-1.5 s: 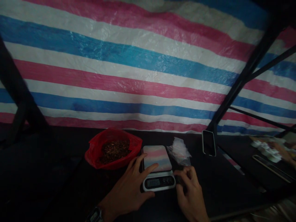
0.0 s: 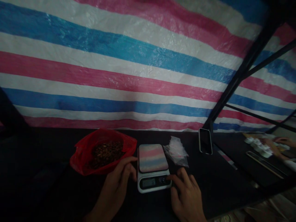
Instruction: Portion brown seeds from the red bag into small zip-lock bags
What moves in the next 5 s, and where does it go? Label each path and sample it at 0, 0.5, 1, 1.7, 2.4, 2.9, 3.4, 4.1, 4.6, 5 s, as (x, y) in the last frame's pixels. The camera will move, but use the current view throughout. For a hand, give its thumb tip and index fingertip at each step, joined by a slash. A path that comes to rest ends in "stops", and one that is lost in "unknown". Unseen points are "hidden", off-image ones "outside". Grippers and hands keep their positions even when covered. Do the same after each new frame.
small clear zip-lock bag: hidden hidden hidden (173, 146) (98, 139) (94, 146) (90, 153) (88, 148) (100, 147) (103, 147)
small clear plastic scoop cup: hidden hidden hidden hidden hidden hidden hidden (108, 145) (107, 135) (103, 137)
left hand: (130, 162)/(135, 160) (124, 156)/(128, 155) (131, 167)/(136, 166) (136, 176)/(139, 166) (105, 132)/(110, 126) unknown
right hand: (176, 185)/(167, 178) (178, 185)/(168, 177) (186, 170)/(179, 162) (174, 146)/(172, 151) (122, 130)/(121, 128) (122, 152)/(116, 148) (125, 148)/(116, 151) (110, 151)/(102, 148) (107, 141)/(94, 135) (108, 138)/(88, 137)

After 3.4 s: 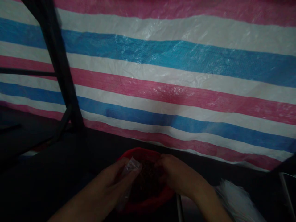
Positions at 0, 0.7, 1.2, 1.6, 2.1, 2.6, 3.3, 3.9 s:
small clear zip-lock bag: (129, 179) (128, 170) (137, 167) (139, 167) (131, 160) (124, 164) (132, 166) (134, 165)
small clear plastic scoop cup: hidden (146, 168) (149, 158) (145, 161) (153, 149) (151, 150) (148, 152) (140, 155)
left hand: (137, 169)/(138, 163) (138, 160)/(140, 159) (135, 169)/(140, 158) (145, 171)/(144, 160) (141, 160)/(140, 156) (136, 155)/(135, 166) (142, 163)/(142, 161) (143, 162)/(143, 155)
right hand: (164, 177)/(152, 177) (147, 178)/(139, 170) (148, 167)/(136, 156) (149, 162)/(131, 158) (153, 155)/(144, 148) (154, 166)/(142, 162) (151, 161)/(142, 149) (146, 156)/(131, 147)

